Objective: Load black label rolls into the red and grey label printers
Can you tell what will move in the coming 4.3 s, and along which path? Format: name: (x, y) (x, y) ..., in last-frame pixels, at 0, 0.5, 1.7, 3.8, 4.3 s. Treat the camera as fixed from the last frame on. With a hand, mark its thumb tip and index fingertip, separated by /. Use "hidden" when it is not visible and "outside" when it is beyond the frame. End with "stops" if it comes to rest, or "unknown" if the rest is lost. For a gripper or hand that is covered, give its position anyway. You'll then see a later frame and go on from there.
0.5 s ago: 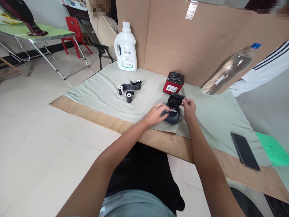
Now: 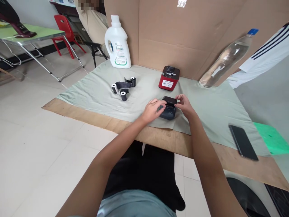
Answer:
grey label printer: (168, 110) (168, 109) (168, 106) (195, 94) (195, 94)
red label printer: (169, 79) (169, 79) (169, 79) (168, 97) (168, 100)
left hand: (163, 107)/(166, 104) (160, 109)/(163, 95) (160, 113)/(161, 102) (163, 106)/(158, 91) (161, 109)/(158, 95)
right hand: (174, 105)/(179, 99) (174, 105)/(173, 99) (161, 112)/(181, 97) (165, 107)/(178, 91) (165, 111)/(178, 97)

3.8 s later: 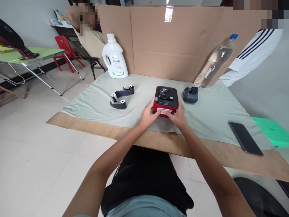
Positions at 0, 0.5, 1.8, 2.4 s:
left hand: (161, 110)/(156, 97) (160, 113)/(156, 100) (155, 101)/(158, 97) (153, 101)/(158, 98)
right hand: (163, 111)/(174, 95) (164, 115)/(174, 100) stops

